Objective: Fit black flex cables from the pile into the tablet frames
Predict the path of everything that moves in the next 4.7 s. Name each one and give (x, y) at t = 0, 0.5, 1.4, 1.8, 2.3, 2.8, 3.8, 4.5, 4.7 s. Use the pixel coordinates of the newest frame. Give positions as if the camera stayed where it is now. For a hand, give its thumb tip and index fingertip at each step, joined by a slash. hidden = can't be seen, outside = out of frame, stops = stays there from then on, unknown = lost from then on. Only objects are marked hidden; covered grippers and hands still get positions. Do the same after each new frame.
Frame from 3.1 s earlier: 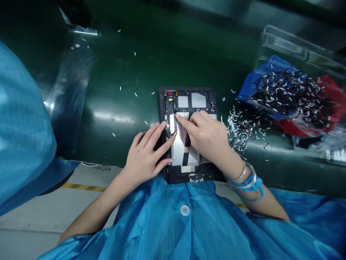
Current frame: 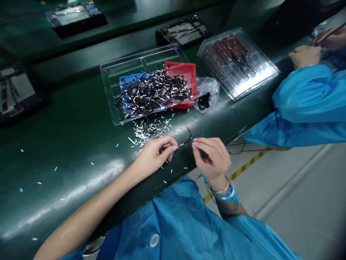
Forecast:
black flex cable: (188, 140) (175, 153) stops
left hand: (176, 146)/(176, 152) (165, 153)/(162, 159) (179, 177)/(181, 161) stops
right hand: (194, 144)/(192, 144) (206, 111)/(202, 111) (202, 100)/(198, 100) (193, 129)/(189, 128) (209, 126)/(205, 127) (205, 118)/(204, 119) (201, 145)/(197, 145) (181, 149)/(180, 151) (182, 148)/(181, 150)

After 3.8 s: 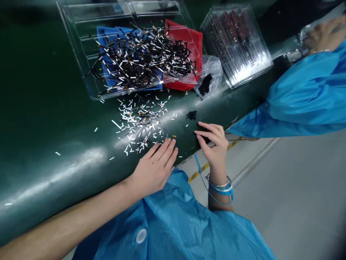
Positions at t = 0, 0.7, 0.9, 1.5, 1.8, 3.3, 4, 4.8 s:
black flex cable: (170, 138) (171, 138) (171, 138) (171, 139) (170, 139) (133, 143) (98, 149) (98, 144)
left hand: (175, 166)/(177, 149) (175, 167)/(177, 149) (174, 166)/(177, 149) (174, 167)/(176, 149) (174, 167)/(177, 148) (134, 145)/(140, 155) (107, 150)/(118, 154) (100, 157)/(110, 161)
right hand: (199, 132)/(195, 133) (178, 137)/(177, 138) (179, 135)/(178, 137) (177, 136)/(174, 137) (178, 140)/(170, 139) (137, 144)/(134, 146) (97, 149)/(91, 153) (114, 136)/(101, 133)

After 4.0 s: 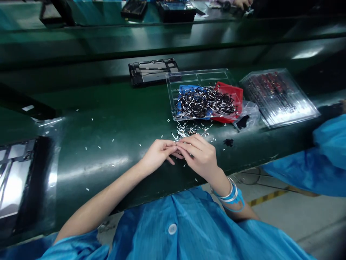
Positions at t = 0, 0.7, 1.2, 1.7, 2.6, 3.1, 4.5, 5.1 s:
black tablet frame: (154, 72) (154, 72) hidden hidden (103, 179) (114, 167) (116, 162) (120, 160)
black flex cable: (177, 146) (175, 144) (183, 132) (189, 136) (129, 162) (131, 161) (132, 160) (133, 159)
left hand: (181, 149)/(183, 153) (178, 151)/(177, 156) unknown
right hand: (180, 146)/(175, 147) (184, 142)/(178, 138) (188, 135)/(182, 132) (192, 134)/(189, 137) (127, 158)/(129, 154) (128, 154)/(131, 154) (133, 151)/(136, 152) (133, 151)/(135, 151)

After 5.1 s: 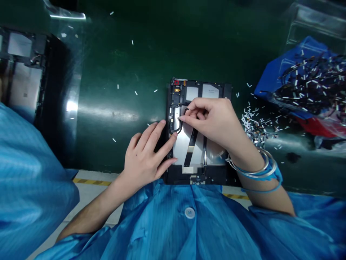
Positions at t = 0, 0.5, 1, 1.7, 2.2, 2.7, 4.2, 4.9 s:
black tablet frame: (198, 133) (198, 133) (196, 137) (201, 129) (224, 54) outside hidden hidden
black flex cable: (180, 128) (179, 128) (179, 122) (191, 106) hidden hidden hidden hidden
black flex cable: hidden hidden hidden hidden hidden (266, 144) (271, 154) (309, 173)
left hand: (176, 156)/(176, 134) (178, 158)/(178, 138) (176, 157)/(178, 138) (162, 152)/(159, 128) unknown
right hand: (182, 118)/(186, 120) (182, 117)/(184, 119) (193, 122)/(180, 113) (241, 159)/(230, 139) (286, 161)/(276, 158) (275, 151)/(268, 149) (309, 158)/(295, 157) (302, 177)/(306, 177)

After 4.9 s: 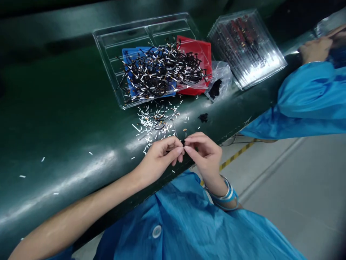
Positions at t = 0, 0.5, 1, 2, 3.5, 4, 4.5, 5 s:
black flex cable: (184, 141) (186, 137) (183, 134) (183, 133) hidden hidden hidden hidden
left hand: (186, 147)/(183, 156) (186, 151)/(188, 151) (189, 165)/(190, 144) (185, 161)/(188, 144) (188, 130)/(189, 134) (182, 142)/(186, 137) (183, 153)/(186, 143) (183, 153)/(186, 143)
right hand: (185, 146)/(184, 145) (191, 138)/(189, 140) (188, 129)/(185, 131) (195, 132)/(183, 131) (200, 131)/(197, 134) (206, 116)/(202, 119) (201, 118)/(198, 122) (200, 122)/(196, 124)

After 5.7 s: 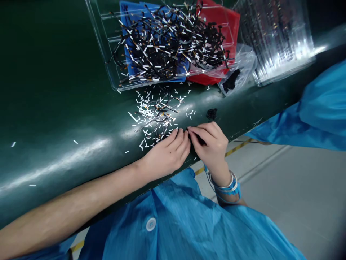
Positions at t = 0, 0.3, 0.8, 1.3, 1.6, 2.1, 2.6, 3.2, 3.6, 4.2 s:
black flex cable: (185, 130) (185, 130) (177, 107) hidden hidden hidden hidden hidden hidden hidden
black flex cable: hidden hidden hidden (180, 113) (173, 125) (195, 130) (192, 130) (194, 133) (196, 132) (191, 128)
left hand: (184, 152)/(190, 139) (183, 152)/(189, 139) (185, 152)/(189, 143) (183, 143)/(187, 141) (181, 129)/(182, 128) (186, 120)/(183, 129) (182, 140)/(187, 132) (186, 124)/(184, 129) (191, 132)/(187, 132) (188, 150)/(188, 128)
right hand: (192, 131)/(185, 132) (196, 135)/(185, 130) (185, 107)/(180, 109) (187, 111)/(185, 116) (174, 138)/(176, 142) (217, 122)/(212, 123) (211, 127)/(207, 129) (212, 129)/(209, 132) (222, 130)/(217, 128) (215, 125)/(212, 128)

